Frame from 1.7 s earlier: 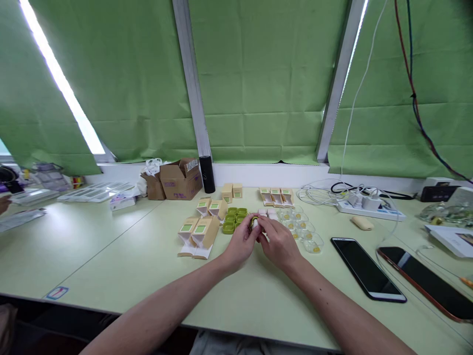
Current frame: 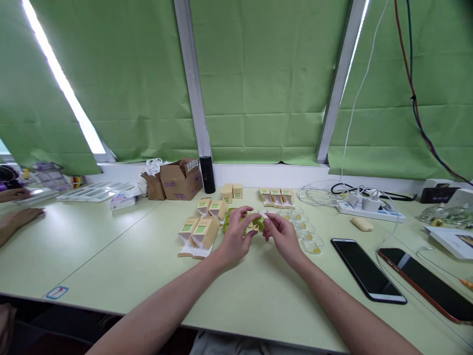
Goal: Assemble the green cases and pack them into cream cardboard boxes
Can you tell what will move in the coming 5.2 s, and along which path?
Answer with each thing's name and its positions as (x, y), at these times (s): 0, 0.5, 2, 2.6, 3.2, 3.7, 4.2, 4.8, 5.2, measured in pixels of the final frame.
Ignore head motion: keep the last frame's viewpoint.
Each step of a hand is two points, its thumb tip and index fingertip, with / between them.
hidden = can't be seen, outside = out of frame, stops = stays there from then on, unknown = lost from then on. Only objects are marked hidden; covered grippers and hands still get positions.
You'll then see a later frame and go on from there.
green case top with white insert: (258, 224) (257, 226) (250, 214) (249, 213) (245, 209) (244, 209) (246, 210) (248, 211) (250, 213)
clear plastic case base: (313, 246) (313, 246) (314, 249) (262, 239) (263, 221) (259, 228) (261, 225) stops
left hand: (252, 230)/(261, 217) (253, 230)/(260, 219) (248, 211)/(250, 225) (246, 210)/(248, 222) (242, 208)/(245, 217) (241, 207)/(244, 216) (244, 208)/(246, 217) (247, 210)/(246, 219) (250, 213)/(248, 220)
right hand: (264, 218)/(262, 217) (263, 218)/(259, 225) (333, 251)/(322, 250) (280, 249)/(268, 247) (263, 222)/(262, 217) (264, 221)/(257, 218) (258, 231)/(265, 222) (261, 226)/(267, 222) (263, 224)/(266, 217)

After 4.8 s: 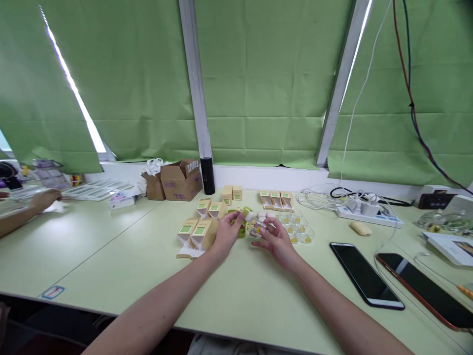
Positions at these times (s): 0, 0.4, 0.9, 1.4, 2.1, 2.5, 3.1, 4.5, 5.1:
green case top with white insert: (247, 213) (249, 215) (251, 218) (252, 218) (255, 222) (254, 224) (255, 224) (266, 220) (263, 220)
left hand: (246, 212)/(245, 221) (249, 215)/(247, 222) (252, 217)/(250, 224) (254, 218)/(252, 224) (256, 223)/(255, 223) (257, 225)/(256, 221) (257, 225)/(254, 219) (259, 231)/(257, 218) (258, 227)/(254, 218)
right hand: (260, 228)/(266, 224) (262, 226)/(265, 219) (266, 223)/(266, 219) (263, 225)/(265, 222) (258, 230)/(262, 219) (255, 234)/(259, 220) (256, 233)/(261, 219) (274, 219)/(269, 215) (271, 221)/(270, 213)

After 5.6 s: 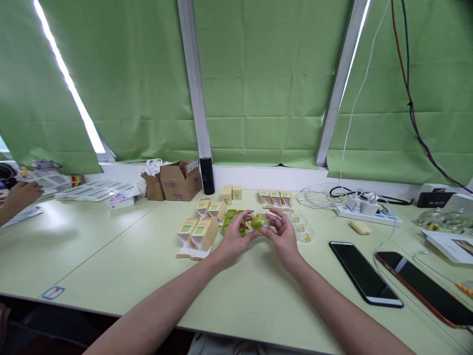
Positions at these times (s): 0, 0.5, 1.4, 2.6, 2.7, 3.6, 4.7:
green case top with white insert: (258, 222) (256, 226) (260, 241) stops
clear plastic case base: (261, 226) (258, 230) (261, 250) stops
cream cardboard box with green label: (264, 196) (264, 196) (264, 196) (264, 196) (264, 196) (254, 183) (278, 201)
left hand: (261, 231)/(253, 212) (260, 234)/(257, 219) (262, 254)/(263, 239) (269, 210)/(270, 209) (272, 211)/(270, 207) (252, 205)/(258, 195) (255, 224)/(252, 206)
right hand: (261, 228)/(271, 211) (264, 231)/(269, 212) (275, 222)/(277, 213) (272, 219)/(273, 227) (271, 219)/(272, 227) (277, 214)/(276, 217) (275, 215)/(280, 200)

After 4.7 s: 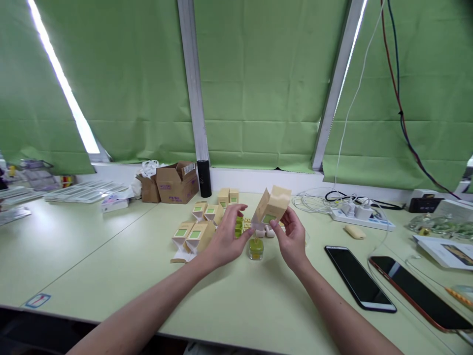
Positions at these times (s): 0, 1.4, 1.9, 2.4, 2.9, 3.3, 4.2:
cream cardboard box with green label: (274, 206) (253, 226) (236, 205) (247, 213) (253, 217) (257, 215) (253, 217)
left hand: (252, 229)/(249, 211) (244, 234)/(246, 223) (240, 219)/(235, 207) (243, 218)/(235, 212) (248, 221)/(238, 215) (246, 226)/(242, 210) (249, 228)/(249, 217)
right hand: (271, 220)/(277, 204) (269, 231)/(268, 217) (268, 232)/(267, 218) (265, 235)/(261, 218) (266, 233)/(256, 222) (268, 228)/(261, 218) (260, 234)/(257, 219)

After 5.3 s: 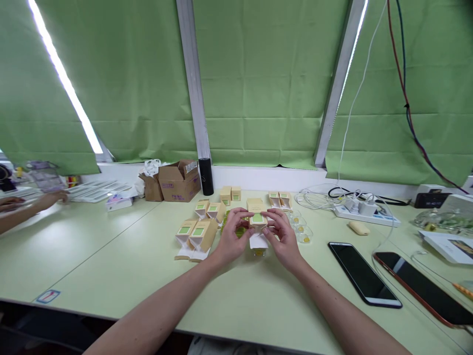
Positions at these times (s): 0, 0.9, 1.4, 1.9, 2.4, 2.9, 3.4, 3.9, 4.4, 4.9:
left hand: (254, 227)/(255, 216) (262, 243)/(256, 209) (255, 232)/(253, 212) (253, 228)/(250, 212) stops

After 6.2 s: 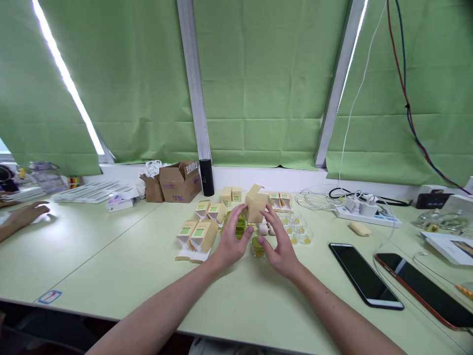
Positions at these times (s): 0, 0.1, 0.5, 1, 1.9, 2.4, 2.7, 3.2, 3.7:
green case top with white insert: (258, 244) (258, 244) (258, 244) (259, 243) (265, 239) (265, 239) (265, 238) (265, 238) (269, 226)
clear plastic case base: (259, 252) (259, 252) (259, 252) (259, 252) (265, 247) (265, 248) (265, 247) (265, 247) (268, 234)
cream cardboard box with green label: (256, 206) (254, 207) (243, 209) (244, 215) (251, 246) stops
left hand: (252, 226)/(247, 206) (251, 225)/(245, 206) (250, 220)/(236, 205) (247, 225)/(241, 209) (243, 237)/(243, 228) (245, 233)/(250, 231) (245, 230)/(249, 225) (240, 239)/(247, 219) (239, 240)/(247, 220)
right hand: (260, 236)/(261, 212) (260, 237)/(261, 212) (259, 244)/(249, 222) (264, 251)/(260, 240) (269, 245)/(267, 239) (270, 246)/(267, 239) (269, 246)/(266, 239) (269, 248)/(266, 238) (272, 232)/(271, 223)

